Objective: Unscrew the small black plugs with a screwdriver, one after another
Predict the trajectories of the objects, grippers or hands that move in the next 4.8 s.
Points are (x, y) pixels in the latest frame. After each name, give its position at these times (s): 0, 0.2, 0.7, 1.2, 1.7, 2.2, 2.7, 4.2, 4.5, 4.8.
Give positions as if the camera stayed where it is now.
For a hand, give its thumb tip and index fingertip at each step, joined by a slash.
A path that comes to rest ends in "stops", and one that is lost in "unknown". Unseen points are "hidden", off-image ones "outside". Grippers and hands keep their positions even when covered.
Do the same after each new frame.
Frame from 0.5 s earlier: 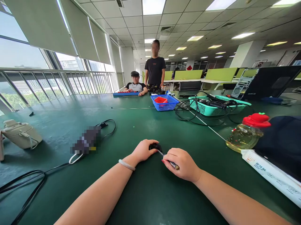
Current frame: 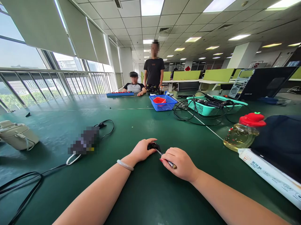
small screwdriver: (167, 160) (167, 156) (175, 141) (173, 144) (172, 145) (172, 149) (165, 165) (169, 147) stops
left hand: (155, 151)/(157, 140) (155, 151)/(156, 137) (155, 152)/(157, 138) (156, 152)/(157, 144) (157, 153)/(159, 144) (158, 154)/(159, 145) (157, 154)/(158, 144) (158, 153)/(159, 145) (158, 151)/(161, 145) (156, 146)/(161, 140)
right hand: (162, 158)/(163, 162) (163, 155)/(163, 159) (173, 139)/(171, 140) (172, 139)/(171, 144) (169, 143)/(168, 147) (168, 146)/(168, 152) (163, 164)/(161, 167) (167, 145)/(165, 151) (165, 144)/(164, 149) (168, 144)/(164, 148)

